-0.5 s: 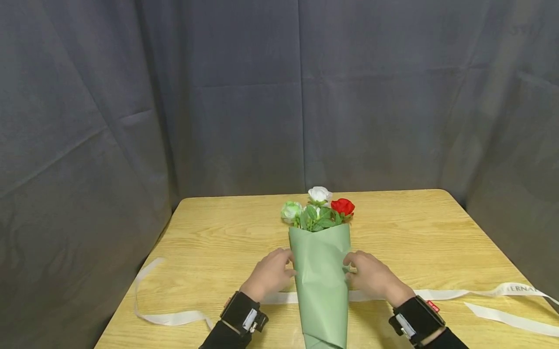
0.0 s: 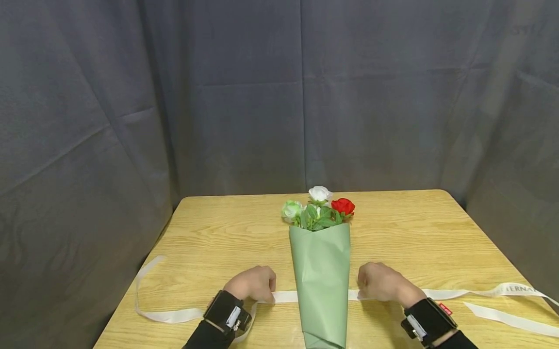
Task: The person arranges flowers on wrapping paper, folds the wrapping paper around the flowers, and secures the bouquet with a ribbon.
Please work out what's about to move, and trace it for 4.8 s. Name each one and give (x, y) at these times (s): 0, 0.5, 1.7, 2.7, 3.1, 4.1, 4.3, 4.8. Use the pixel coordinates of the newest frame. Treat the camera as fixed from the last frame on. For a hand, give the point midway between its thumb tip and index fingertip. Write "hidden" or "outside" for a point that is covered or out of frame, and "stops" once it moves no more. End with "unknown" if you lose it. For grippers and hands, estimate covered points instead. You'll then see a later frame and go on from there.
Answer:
long white ribbon: (354, 295) (357, 295) (354, 293) (352, 289) (352, 280) stops
left hand: (272, 291) (249, 289) (196, 269) (233, 222) (232, 219) (246, 215) (252, 214) (273, 216)
right hand: (357, 284) (371, 288) (382, 285) (376, 270) (370, 263) (392, 268) (399, 269) (372, 252)

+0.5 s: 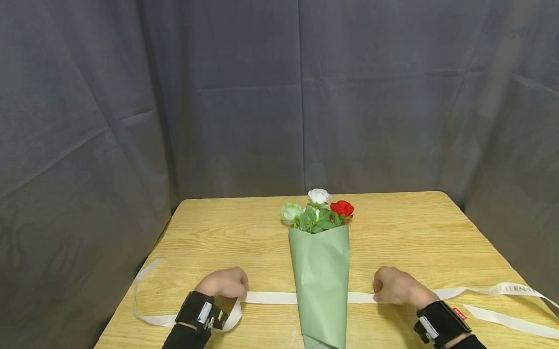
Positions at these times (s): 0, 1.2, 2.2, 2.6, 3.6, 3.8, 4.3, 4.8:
long white ribbon: (356, 298) (354, 295) (352, 292) (352, 282) (352, 284) (352, 285) (350, 284) (350, 280)
left hand: (248, 291) (195, 271) (232, 224) (231, 221) (245, 217) (251, 217) (272, 218) (297, 214)
right hand: (371, 290) (381, 288) (376, 272) (370, 265) (391, 270) (399, 271) (371, 254) (359, 233)

